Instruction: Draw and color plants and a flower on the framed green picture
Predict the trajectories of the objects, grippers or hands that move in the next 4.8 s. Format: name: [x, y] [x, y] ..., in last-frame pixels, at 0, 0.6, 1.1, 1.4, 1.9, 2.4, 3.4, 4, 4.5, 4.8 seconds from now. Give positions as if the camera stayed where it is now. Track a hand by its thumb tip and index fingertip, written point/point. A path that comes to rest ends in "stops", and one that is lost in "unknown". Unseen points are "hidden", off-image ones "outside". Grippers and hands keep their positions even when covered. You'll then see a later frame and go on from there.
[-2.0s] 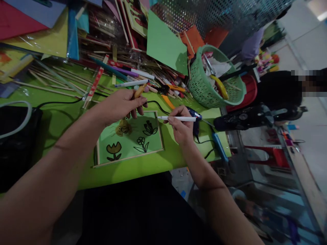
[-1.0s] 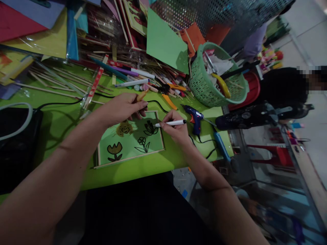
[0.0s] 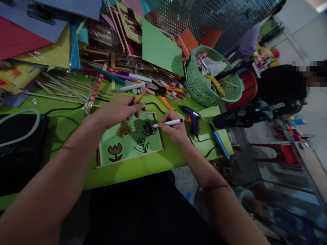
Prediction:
white marker with black tip: [168, 123] [172, 113] [172, 114] [171, 110] [124, 78] [122, 81] [119, 87] stops
orange marker: [138, 99] [140, 99] [144, 101] [143, 98] [98, 70] [132, 90] [167, 115] [168, 123] [163, 120] [170, 115]
framed green picture: [130, 139] [130, 139] [130, 139] [130, 139] [130, 139] [130, 139] [126, 135] [123, 131] stops
left hand: [145, 106]/[137, 115] [147, 110]/[148, 110] [156, 112]/[152, 111] [157, 109]/[153, 108] [98, 58]/[102, 68] [139, 89]/[131, 90] [134, 110]/[132, 110] [129, 107]/[133, 107] stops
right hand: [156, 123]/[163, 124] [171, 109]/[172, 112] [172, 106]/[174, 113] [169, 102]/[173, 109] [117, 71]/[125, 72] [143, 99]/[123, 87] [172, 111]/[167, 112] [165, 123]/[167, 121] [165, 122]/[166, 118] [173, 111]/[172, 112]

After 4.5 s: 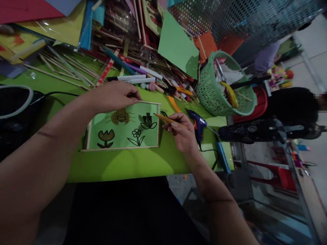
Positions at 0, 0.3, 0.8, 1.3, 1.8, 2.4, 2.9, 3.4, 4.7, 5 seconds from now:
orange marker: [169, 120] [176, 117] [182, 109] [172, 124] stops
right hand: [170, 123]/[172, 119] [180, 113]/[178, 114] [185, 110]/[184, 107] [168, 122]/[171, 123] [166, 124]/[169, 125] stops

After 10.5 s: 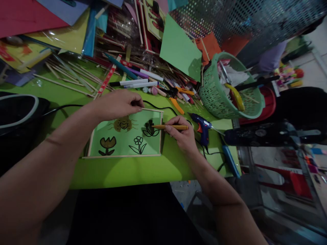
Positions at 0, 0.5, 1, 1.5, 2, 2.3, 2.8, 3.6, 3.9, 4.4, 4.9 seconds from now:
orange marker: [171, 127] [171, 128] [171, 128] [171, 129] [172, 129] [172, 130] [172, 129] [173, 134] stops
right hand: [164, 126]/[167, 126] [164, 126]/[168, 128] [164, 126]/[168, 128] [165, 126]/[169, 129] [165, 128]/[168, 129] [165, 128]/[168, 130] [165, 127]/[168, 129] [163, 135]/[166, 133] [162, 135]/[166, 134] stops

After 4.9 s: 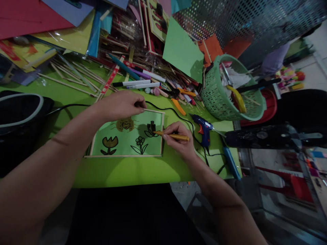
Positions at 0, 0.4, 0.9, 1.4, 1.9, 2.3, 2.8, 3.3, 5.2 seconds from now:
white marker with black tip: [132, 83] [132, 83] [132, 83] [132, 83] [132, 83] [132, 83] [132, 83] [132, 83] [186, 102]
orange marker: [173, 136] [173, 136] [172, 136] [171, 136] [173, 136] [172, 136] [175, 135] [183, 128] [166, 124]
framed green picture: [127, 133] [127, 133] [127, 133] [127, 133] [127, 134] [127, 133] [128, 133] [126, 135] [128, 143]
left hand: [143, 110]/[143, 110] [143, 110]/[143, 110] [143, 110]/[143, 110] [143, 110]/[143, 110] [143, 110]/[144, 110] [142, 110]/[143, 110] [143, 110]/[143, 110] [142, 111]/[141, 111] [166, 108]/[163, 111]
right hand: [162, 135]/[166, 136] [162, 136]/[166, 136] [161, 136]/[166, 136] [161, 135]/[164, 135] [163, 135]/[167, 135] [162, 136]/[166, 137] [165, 134]/[169, 134] [173, 126]/[173, 125] [190, 91]/[172, 104]

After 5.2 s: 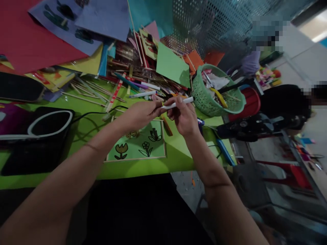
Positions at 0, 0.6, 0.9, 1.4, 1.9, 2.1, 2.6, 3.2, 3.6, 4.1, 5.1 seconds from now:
white marker with black tip: [177, 103] [213, 111] [173, 134] [173, 137] [173, 137] [172, 137] [171, 136] [170, 135] [170, 136] [172, 136] [186, 124]
left hand: [163, 109]/[161, 113] [157, 108]/[155, 113] [152, 122]/[149, 116] [151, 124]/[148, 117] [152, 124]/[149, 118] [152, 124]/[149, 117] [152, 124]/[149, 118] [151, 124]/[148, 118] [152, 124]/[149, 117] [152, 124]/[149, 118] [154, 110]/[157, 111]
right hand: [179, 95]/[167, 105] [218, 103]/[207, 109] [168, 134]/[168, 134] [165, 137]/[167, 138] [165, 137]/[167, 138] [164, 137]/[167, 138] [163, 137]/[166, 137] [162, 135]/[165, 136] [163, 136]/[166, 137] [164, 136]/[167, 137] [187, 123]/[182, 122]

